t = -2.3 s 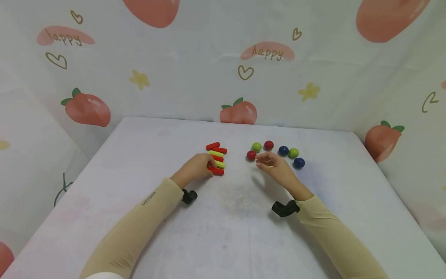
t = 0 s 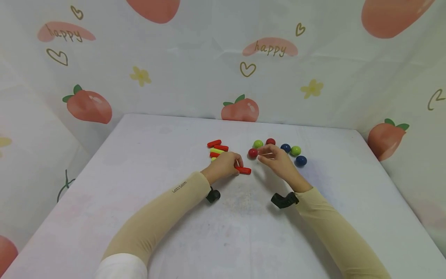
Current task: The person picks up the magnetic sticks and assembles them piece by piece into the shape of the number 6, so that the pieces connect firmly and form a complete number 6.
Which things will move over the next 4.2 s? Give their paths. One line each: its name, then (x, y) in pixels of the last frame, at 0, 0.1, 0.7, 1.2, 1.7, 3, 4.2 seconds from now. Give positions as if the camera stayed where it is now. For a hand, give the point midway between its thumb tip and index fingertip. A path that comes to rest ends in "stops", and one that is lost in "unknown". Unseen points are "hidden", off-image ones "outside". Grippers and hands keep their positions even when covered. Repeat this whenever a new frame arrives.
red magnetic ball: (252, 153) (252, 153) (252, 153) (253, 153) (253, 154) (257, 167) (257, 168)
right hand: (257, 155) (257, 153) (254, 153) (253, 153) (253, 155) (255, 169) (254, 169)

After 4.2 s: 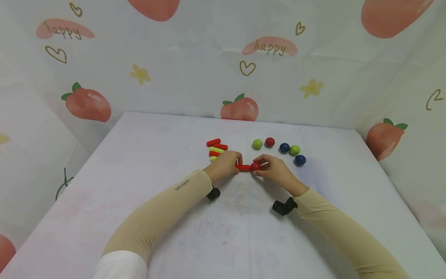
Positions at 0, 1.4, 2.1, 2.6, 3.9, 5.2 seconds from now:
green magnetic ball: (257, 144) (257, 144) (257, 144) (257, 144) (257, 144) (235, 143)
left hand: (238, 170) (234, 162) (209, 135) (220, 137) (258, 139) (236, 144)

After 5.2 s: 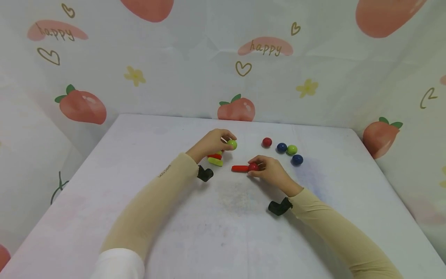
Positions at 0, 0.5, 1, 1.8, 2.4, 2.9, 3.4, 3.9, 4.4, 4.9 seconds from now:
green magnetic ball: (232, 144) (228, 163) (228, 167) stops
left hand: (233, 145) (228, 163) (227, 169) (227, 169) (227, 168) (226, 165) (214, 142) (210, 136) (209, 141) (208, 141)

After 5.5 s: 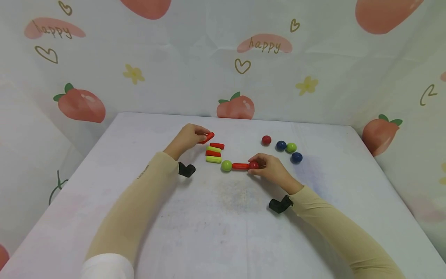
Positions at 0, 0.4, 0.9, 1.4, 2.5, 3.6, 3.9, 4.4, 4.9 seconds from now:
red magnetic stick: (208, 138) (211, 152) (215, 170) (218, 178) (224, 179) stops
left hand: (205, 135) (208, 150) (214, 167) (217, 177) (222, 178) (223, 180) stops

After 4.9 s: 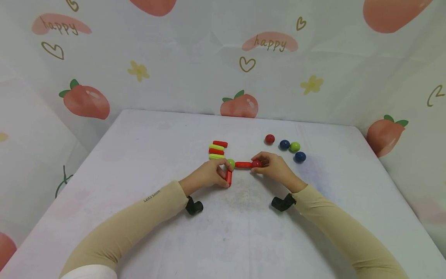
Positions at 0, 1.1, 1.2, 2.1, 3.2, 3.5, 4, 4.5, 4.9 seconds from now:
blue magnetic ball: (300, 157) (300, 157) (300, 157) (300, 157) (296, 158) (287, 159) (267, 170) (245, 183) (236, 185)
right hand: (250, 166) (250, 166) (251, 165) (300, 146) (295, 157) (286, 159) (266, 171) (243, 184) (234, 186)

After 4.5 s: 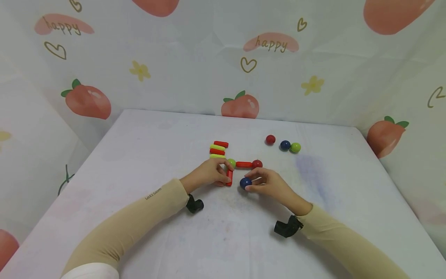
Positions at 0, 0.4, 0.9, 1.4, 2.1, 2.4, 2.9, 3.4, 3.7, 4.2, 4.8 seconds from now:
red magnetic stick: (230, 177) (230, 177) (231, 175) (231, 174) (231, 173) (230, 172) stops
blue magnetic ball: (245, 183) (237, 184) (233, 188) (231, 188) (230, 187) (229, 186) (230, 183) stops
right hand: (244, 184) (235, 186) (232, 190) (231, 190) (229, 188) stops

